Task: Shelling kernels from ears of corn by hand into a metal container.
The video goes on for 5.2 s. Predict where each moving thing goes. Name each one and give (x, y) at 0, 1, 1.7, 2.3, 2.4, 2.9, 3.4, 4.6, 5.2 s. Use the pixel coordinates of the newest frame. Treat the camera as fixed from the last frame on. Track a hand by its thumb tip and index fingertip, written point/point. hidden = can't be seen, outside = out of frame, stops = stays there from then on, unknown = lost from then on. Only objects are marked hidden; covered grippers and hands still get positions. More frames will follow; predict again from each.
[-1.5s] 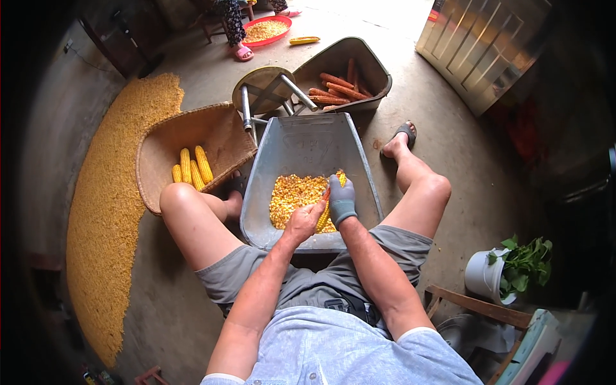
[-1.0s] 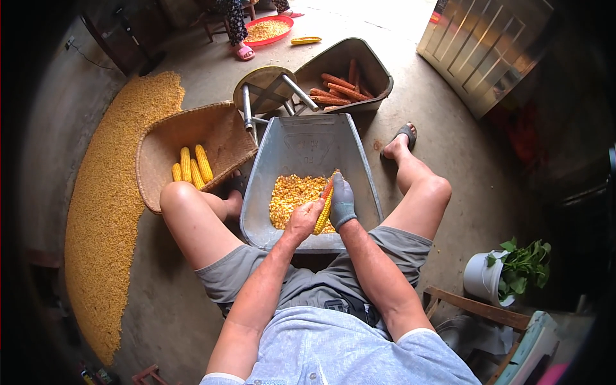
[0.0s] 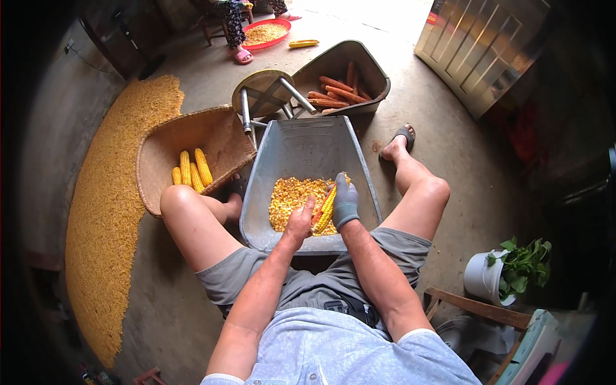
partly shelled corn ear with red cob: (328, 205) (324, 209) (315, 194) (310, 197) (310, 197) (307, 202) (307, 203) (310, 201) (312, 200)
left hand: (314, 200)/(320, 214) (316, 198)/(322, 211) (310, 190)/(314, 199) (300, 186)/(309, 195) (298, 186)/(308, 195) (290, 183)/(301, 190) (289, 182)/(300, 189) (298, 184)/(303, 195) (308, 190)/(310, 199)
right hand: (340, 174)/(333, 184) (333, 176)/(325, 184) (317, 215)/(322, 209) (310, 217)/(316, 214) stops

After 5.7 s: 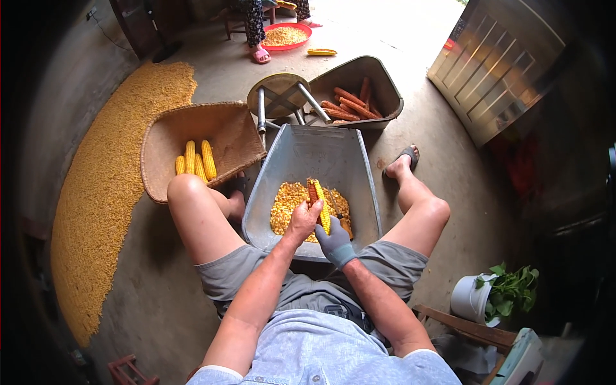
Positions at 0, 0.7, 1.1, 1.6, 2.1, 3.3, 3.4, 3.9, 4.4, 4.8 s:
partly shelled corn ear with red cob: (320, 205) (322, 201) (324, 203) (315, 199) (334, 209) (334, 209) (335, 210) (334, 211) (335, 211) (340, 210)
left hand: (319, 201)/(319, 210) (317, 205)/(321, 210) (327, 214)/(326, 213) (312, 202)/(318, 206) (324, 213)/(321, 218) (320, 211)/(322, 221) (323, 211)/(325, 223) stops
right hand: (316, 226)/(324, 221) (319, 221)/(323, 221) (320, 221)/(329, 216) (322, 211)/(322, 207) (339, 186)/(336, 191) (347, 187)/(339, 194) (347, 188)/(339, 195) (345, 188)/(341, 195) (347, 188)/(341, 197) (351, 189)/(343, 197)

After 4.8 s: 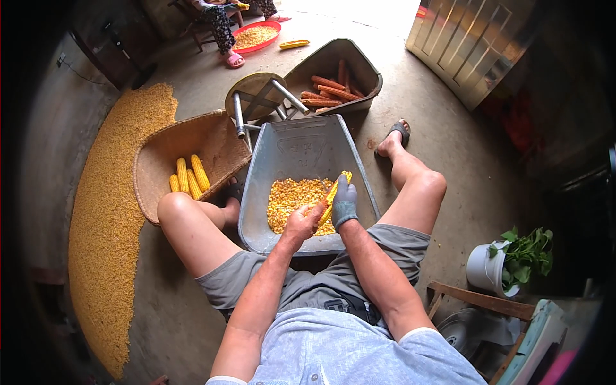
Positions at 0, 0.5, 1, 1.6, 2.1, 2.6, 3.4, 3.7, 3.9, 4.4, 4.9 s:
partly shelled corn ear with red cob: (332, 199) (318, 186) (315, 193) (315, 191) (311, 194) (308, 197) (303, 200) (303, 200) (301, 203) (306, 199) (307, 199)
left hand: (317, 204)/(320, 214) (303, 196)/(308, 200) (317, 196)/(319, 197) (306, 194)/(316, 196) (297, 192)/(310, 198) (290, 191)/(302, 195) (284, 186)/(296, 191) (282, 186)/(295, 190) (284, 185)/(297, 193) (285, 186)/(299, 192) (291, 190)/(303, 198)
right hand: (341, 175)/(335, 185) (317, 196)/(315, 194) (314, 211)/(317, 205) (315, 209)/(315, 204) (310, 215)/(312, 202) (307, 219)/(310, 210) (307, 223)/(313, 205) (307, 222)/(313, 202) (305, 225)/(312, 203) (308, 221)/(314, 203) (307, 220)/(310, 207)

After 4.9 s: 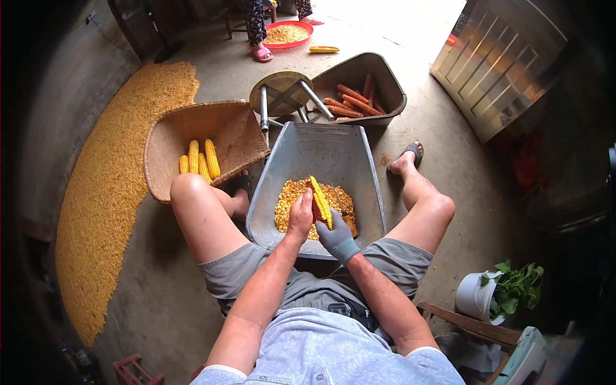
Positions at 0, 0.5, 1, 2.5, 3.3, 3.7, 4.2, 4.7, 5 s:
partly shelled corn ear with red cob: (321, 203) (320, 202) (321, 200) (328, 198) (311, 201) (325, 209) stops
left hand: (307, 191)/(317, 201) (309, 194)/(318, 201) (313, 200)/(319, 206) (326, 210)/(329, 203) (316, 208)/(316, 206) (324, 223)/(318, 214) (335, 226)/(327, 219) (334, 225)/(326, 218) (333, 223)/(332, 220)
right hand: (317, 223)/(322, 212) (318, 222)/(321, 215) (321, 222)/(320, 219) (325, 217)/(329, 211) (321, 216)/(326, 208) (342, 189)/(337, 202) (344, 190)/(343, 199) (332, 193)/(338, 203) (335, 194)/(335, 198)

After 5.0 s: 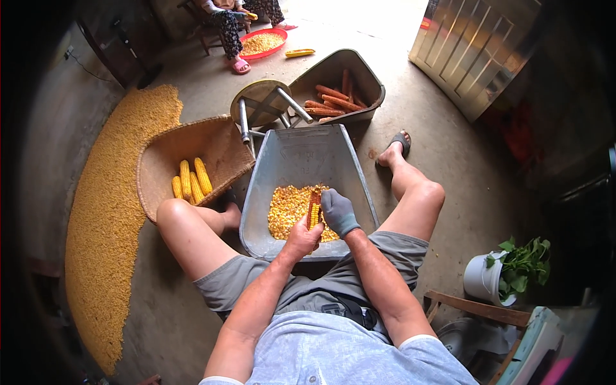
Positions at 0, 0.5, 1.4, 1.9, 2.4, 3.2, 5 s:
partly shelled corn ear with red cob: (314, 214) (314, 213) (311, 213) (318, 210) (305, 204) (307, 202) (307, 196)
left hand: (323, 224)/(321, 221) (322, 224)/(315, 217) (322, 223)/(318, 218) (321, 232)/(313, 224) (314, 227)/(309, 224) (316, 226)/(307, 219) (315, 227)/(309, 207)
right hand: (321, 195)/(323, 199) (318, 191)/(322, 199) (323, 192)/(320, 196) (316, 196)/(328, 205) (310, 197)/(317, 204) (305, 203)/(314, 212) (299, 217)/(311, 223)

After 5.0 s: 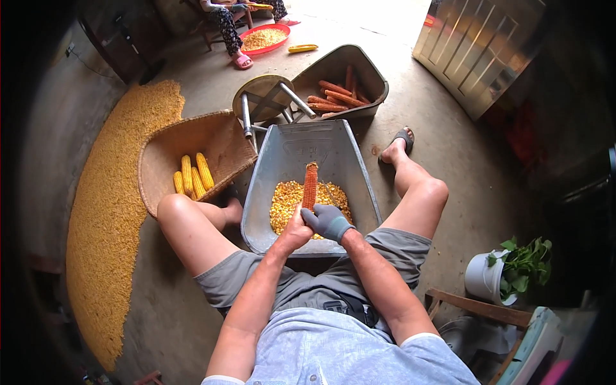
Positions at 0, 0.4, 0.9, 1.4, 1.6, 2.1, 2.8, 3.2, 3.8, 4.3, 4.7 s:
partly shelled corn ear with red cob: (310, 192) (308, 189) (336, 199) (335, 201) (339, 196) (330, 218) (342, 100) stops
left hand: (318, 223)/(312, 202) (317, 221)/(315, 207) (330, 220)/(321, 212) (318, 208)/(323, 219) (314, 210)/(317, 215) (302, 210)/(290, 205) (292, 187)/(288, 179) (186, 149)/(183, 151) (201, 186)/(198, 185) (188, 207)/(188, 209) (194, 199)/(192, 204)
right hand: (302, 212)/(314, 219) (314, 195)/(320, 191) (333, 185)/(335, 190) (335, 183)/(334, 190) (339, 182)/(337, 188) (322, 215)/(328, 209) (321, 216)/(326, 214) (316, 248)/(319, 243) (303, 251)/(306, 246) (296, 249)/(299, 244) (300, 253)/(304, 249)

